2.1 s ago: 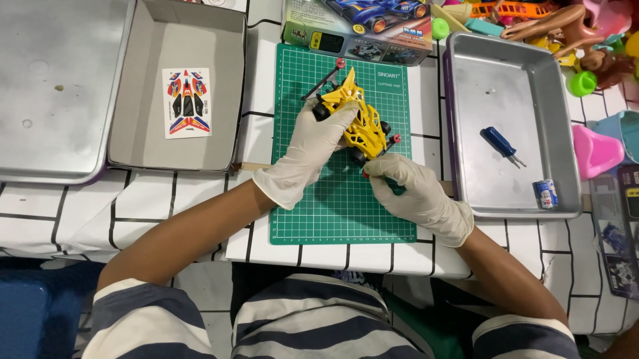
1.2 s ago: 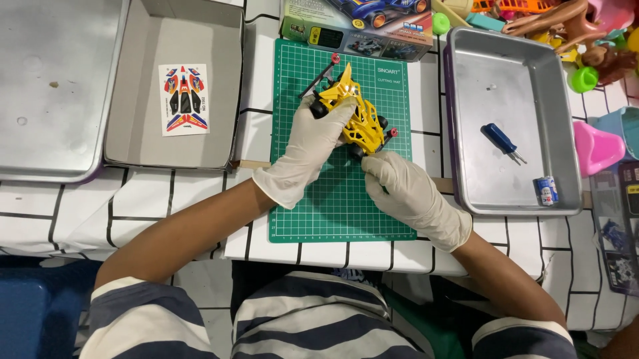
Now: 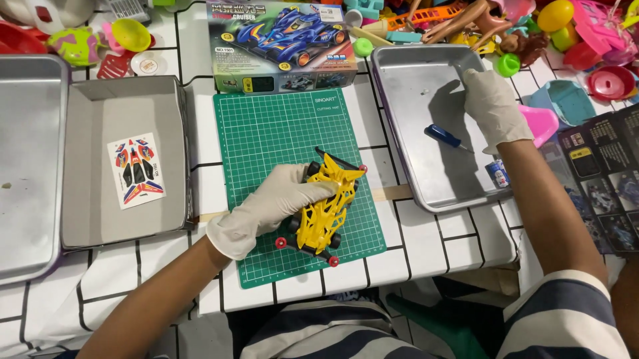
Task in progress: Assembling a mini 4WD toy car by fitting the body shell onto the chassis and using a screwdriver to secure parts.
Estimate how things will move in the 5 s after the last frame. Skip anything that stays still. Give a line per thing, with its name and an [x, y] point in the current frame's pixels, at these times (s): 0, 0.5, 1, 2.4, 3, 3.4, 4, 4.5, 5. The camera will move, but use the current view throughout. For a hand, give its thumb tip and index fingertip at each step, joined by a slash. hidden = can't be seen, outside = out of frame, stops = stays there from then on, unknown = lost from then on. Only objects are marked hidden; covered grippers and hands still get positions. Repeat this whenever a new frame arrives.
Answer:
yellow mini 4WD toy car: [323, 207] [321, 223] [316, 238] [312, 241] stops
left hand: [337, 189]/[333, 189] [338, 206]/[338, 206] [333, 233]/[332, 224] [329, 239]/[331, 237] [323, 235]/[324, 231] [323, 235]/[325, 230] [331, 235]/[328, 233] [329, 234]/[325, 231] [326, 235]/[326, 232]
right hand: [477, 97]/[470, 86] [483, 91]/[469, 91] [384, 130]/[392, 105] [343, 185]/[335, 161] [345, 185]/[333, 172] [352, 194]/[340, 181] [351, 197]/[337, 186] [358, 194]/[341, 184] [343, 195]/[336, 183]

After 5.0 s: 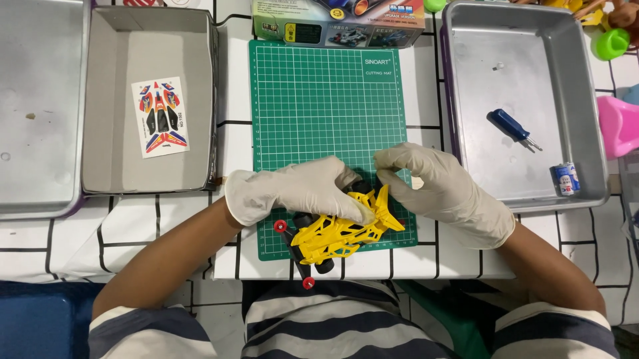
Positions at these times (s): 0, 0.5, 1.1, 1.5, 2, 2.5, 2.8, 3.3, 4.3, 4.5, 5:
yellow mini 4WD toy car: [341, 229] [343, 228] [351, 216] [353, 148] [358, 160] [361, 183] stops
blue-handled screwdriver: [514, 129] [514, 129] [514, 129] [513, 125] [490, 95] [466, 128] [457, 124] [459, 124] [453, 127] stops
left hand: [359, 222]/[357, 216] [367, 220]/[364, 213] [375, 211]/[374, 205] [357, 128]/[352, 126] [364, 155]/[361, 132] [371, 180]/[369, 150] [371, 181]/[370, 149] stops
right hand: [383, 176]/[377, 162] [388, 168]/[378, 158] [391, 156]/[374, 136] [501, 127]/[508, 129] [494, 89]/[504, 66] [447, 130]/[488, 109] [438, 131]/[473, 108] [439, 131]/[474, 109] [435, 126]/[466, 104] [434, 126]/[463, 105] [442, 126]/[461, 91]

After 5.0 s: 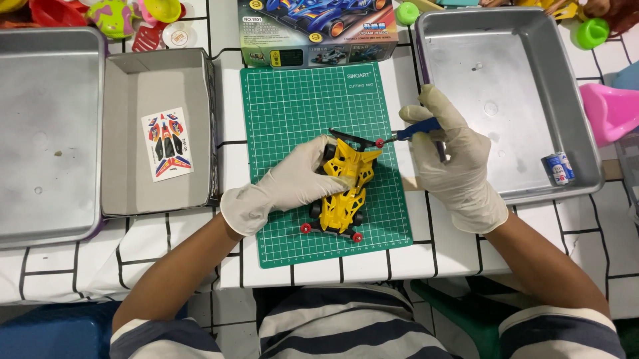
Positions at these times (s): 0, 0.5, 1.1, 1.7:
yellow mini 4WD toy car: [344, 185] [344, 187] [325, 144] [324, 143]
blue-handled screwdriver: [417, 129] [413, 128] [388, 165] [385, 164]
left hand: [350, 185]/[351, 154] [353, 187]/[352, 153] [335, 137]/[313, 115] [329, 138]/[312, 117]
right hand: [413, 127]/[421, 94] [409, 130]/[425, 87] [390, 167]/[392, 146] [390, 167]/[391, 149]

